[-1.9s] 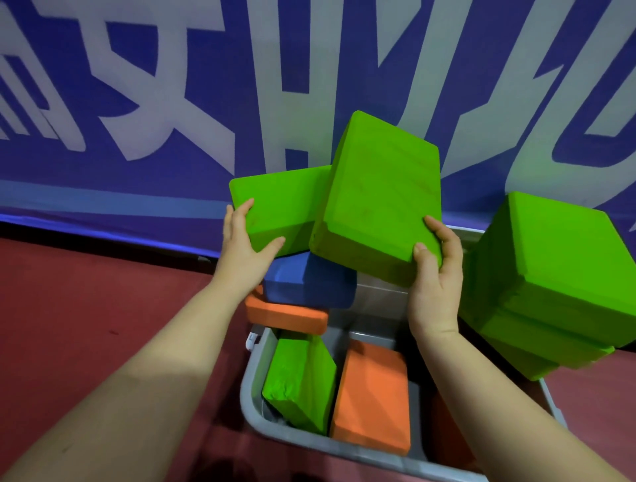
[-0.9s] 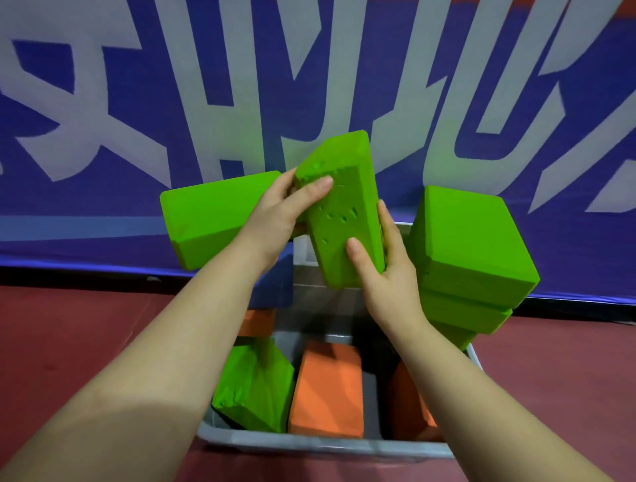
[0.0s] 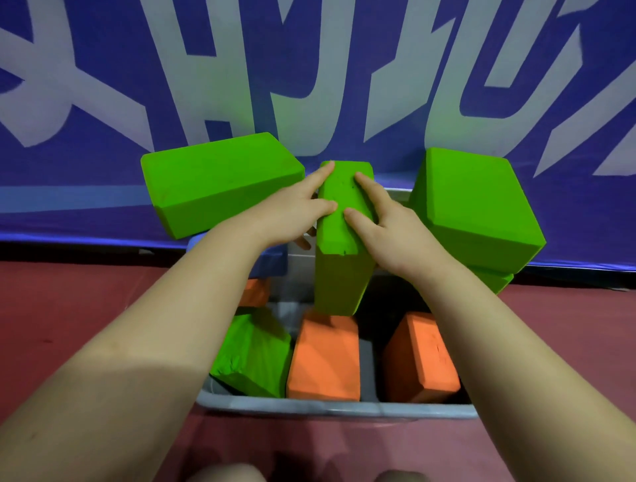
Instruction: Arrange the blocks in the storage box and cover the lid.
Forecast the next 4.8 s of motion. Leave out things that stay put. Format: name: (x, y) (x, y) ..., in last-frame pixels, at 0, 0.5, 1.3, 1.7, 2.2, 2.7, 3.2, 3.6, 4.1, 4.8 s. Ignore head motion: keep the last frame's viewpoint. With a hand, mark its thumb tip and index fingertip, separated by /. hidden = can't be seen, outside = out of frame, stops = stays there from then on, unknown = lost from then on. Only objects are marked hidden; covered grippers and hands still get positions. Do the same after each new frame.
green foam block: (344, 234) (359, 297) (393, 347) (390, 353) (380, 358) stops
orange foam block: (325, 358) (325, 358) (325, 358) (325, 358) (325, 352) (320, 341) (322, 332) (341, 349) (353, 354) (350, 353)
green foam block: (252, 353) (252, 353) (252, 353) (252, 353) (252, 353) (252, 353) (252, 353) (252, 353) (252, 353) (276, 343)
left hand: (334, 204)/(336, 158) (349, 283)/(348, 233) (386, 377)/(380, 312) (372, 352)/(377, 320) (305, 367)/(301, 365) (314, 349)/(305, 350) (318, 292)/(298, 300) (327, 319)/(322, 313) (341, 324)/(326, 316) (270, 337)/(254, 335)
right hand: (345, 206)/(356, 167) (349, 291)/(363, 242) (388, 363)/(395, 319) (386, 331)/(389, 321) (320, 374)/(325, 343) (305, 391)/(331, 327) (317, 305)/(338, 285) (331, 315)/(346, 298) (343, 324)/(355, 294) (270, 346)/(280, 308)

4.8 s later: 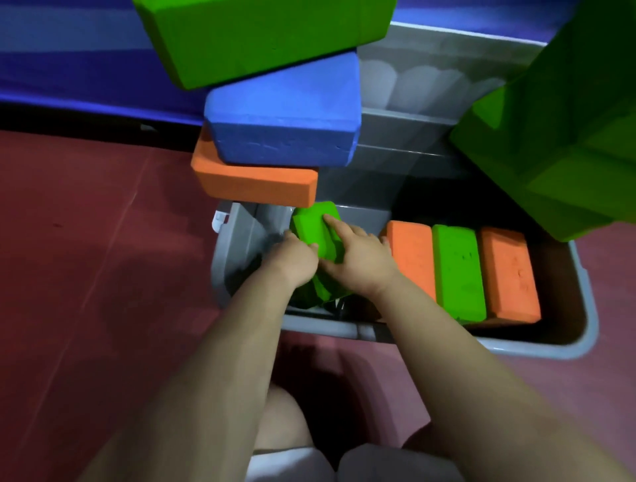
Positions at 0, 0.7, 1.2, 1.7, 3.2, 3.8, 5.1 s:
green foam block: (320, 250) (360, 267) stops
green foam block: (263, 35) (263, 35) (263, 35) outside (446, 105) (412, 162) (408, 206)
blue foam block: (286, 112) (286, 112) (286, 112) (286, 112) (286, 112) (286, 112) (299, 62)
left hand: (312, 243)/(290, 238) (353, 247)/(345, 252) (415, 98)/(402, 75) outside (462, 91)/(474, 42) (415, 168)/(414, 133) (297, 57)/outside
right hand: (315, 255)/(327, 209) (357, 255)/(378, 226) (396, 136)/(446, 58) (271, 31)/outside (489, 86)/(463, 101) (430, 166)/(430, 136) (305, 130)/(310, 13)

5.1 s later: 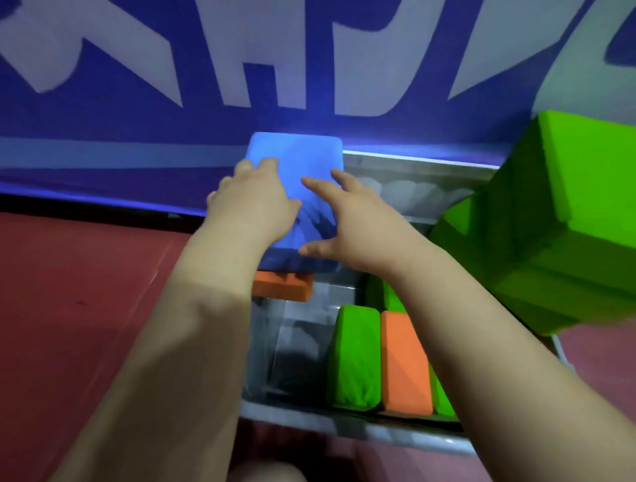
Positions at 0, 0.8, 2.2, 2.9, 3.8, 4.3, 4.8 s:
blue foam block: (296, 199) (380, 146) (380, 250) (370, 271) (365, 275) stops
orange foam block: (283, 284) (283, 284) (283, 284) (283, 284) (269, 237) (266, 247) (281, 326)
left hand: (294, 198)/(270, 158) (392, 115)/(329, 85) (370, 251)/(367, 211) (361, 291)/(363, 249) unknown
right hand: (298, 251)/(304, 170) (375, 158)/(375, 170) (378, 253)/(398, 206) (366, 300)/(373, 250) (311, 250)/(308, 202) (269, 247)/(311, 237) (295, 266)/(312, 298)

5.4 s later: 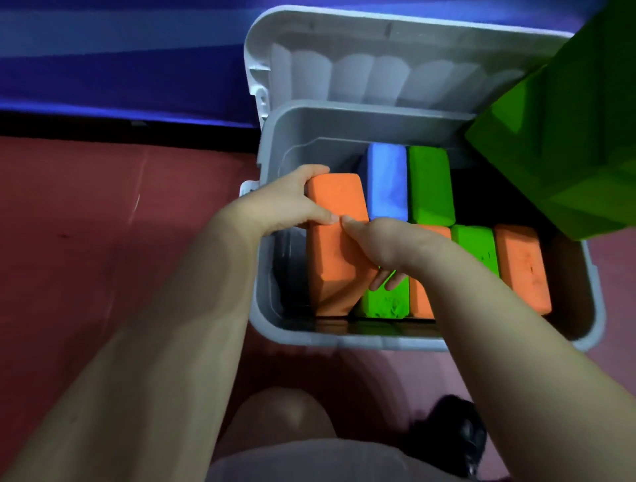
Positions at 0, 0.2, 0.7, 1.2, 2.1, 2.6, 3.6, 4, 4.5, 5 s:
orange foam block: (338, 244) (346, 242) (338, 249) (337, 265) (341, 270) stops
green foam block: (608, 99) (608, 99) (608, 99) (608, 99) (608, 99) outside (377, 147) (333, 110) (341, 138) (343, 178)
left hand: (345, 228)/(333, 173) (343, 224)/(338, 179) (337, 248)/(340, 201) (330, 256)/(340, 217) (533, 67)/outside outside (372, 178)/(349, 174) (339, 86)/(337, 129) (341, 113)/(342, 129) (346, 180)/(326, 186)
right hand: (343, 218)/(359, 239) (363, 230)/(352, 230) (341, 251)/(364, 187) (333, 268)/(345, 223) (554, 67)/outside outside (362, 128)/(376, 52) (303, 35)/outside (326, 72)/(336, 43) (338, 162)/(347, 136)

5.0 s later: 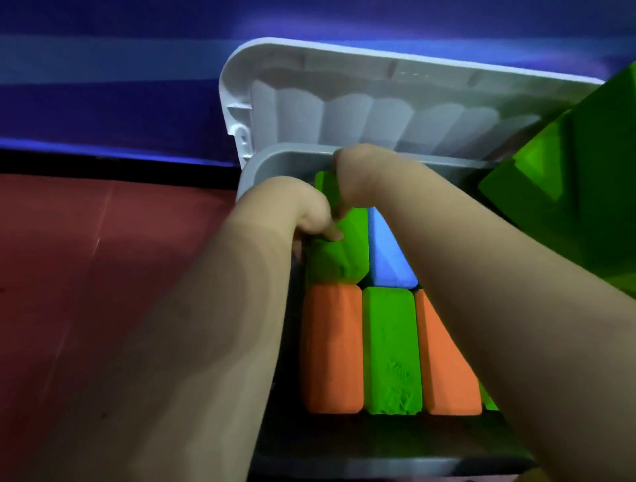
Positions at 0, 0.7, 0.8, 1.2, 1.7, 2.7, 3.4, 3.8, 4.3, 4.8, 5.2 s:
green foam block: (606, 174) (606, 174) (606, 174) (601, 177) (600, 171) (374, 245) (366, 251) stops
green foam block: (537, 194) (537, 194) (537, 194) (537, 194) (537, 194) (537, 194) (586, 208) (617, 215) outside (617, 220) (583, 224)
left hand: (342, 237)/(317, 239) (379, 263)/(363, 197) (434, 279)/(424, 191) outside outside (437, 300)/(373, 205) outside/(612, 219) outside/(587, 187) outside/(627, 174) outside/(594, 161) (589, 199)/(545, 190)
right hand: (332, 217)/(342, 185) (431, 238)/(418, 187) (495, 271)/(492, 200) outside outside (438, 330)/(468, 236) outside outside outside outside (607, 196)/(599, 161)

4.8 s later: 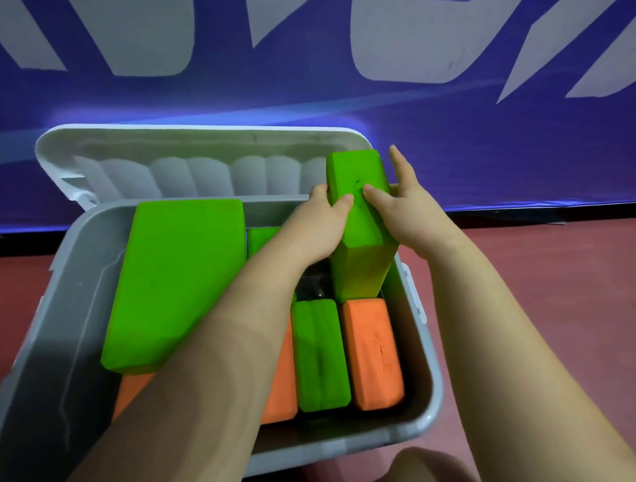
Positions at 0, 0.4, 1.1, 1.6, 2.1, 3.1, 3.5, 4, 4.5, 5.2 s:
green foam block: (177, 281) (177, 281) (177, 281) (177, 281) (177, 281) (188, 275) (265, 244) (322, 186) (327, 190) (315, 187)
green foam block: (360, 224) (362, 232) (355, 238) (352, 245) (345, 250) (355, 273) stops
left hand: (356, 190)/(336, 183) (356, 212)/(338, 210) (350, 237)/(330, 222) (344, 253)/(324, 233) (338, 259)/(317, 238) (170, 271)/(158, 279) (212, 157)/(233, 197) (312, 143)/(302, 137) (308, 114)/(309, 134) (311, 181)/(285, 102)
right hand: (362, 183)/(382, 150) (360, 207)/(359, 183) (356, 240)/(352, 204) (344, 249)/(346, 215) (337, 256)/(341, 227) (157, 358)/(200, 242) (229, 226)/(265, 206) (339, 122)/(298, 179) (328, 102)/(329, 139) (299, 135)/(314, 96)

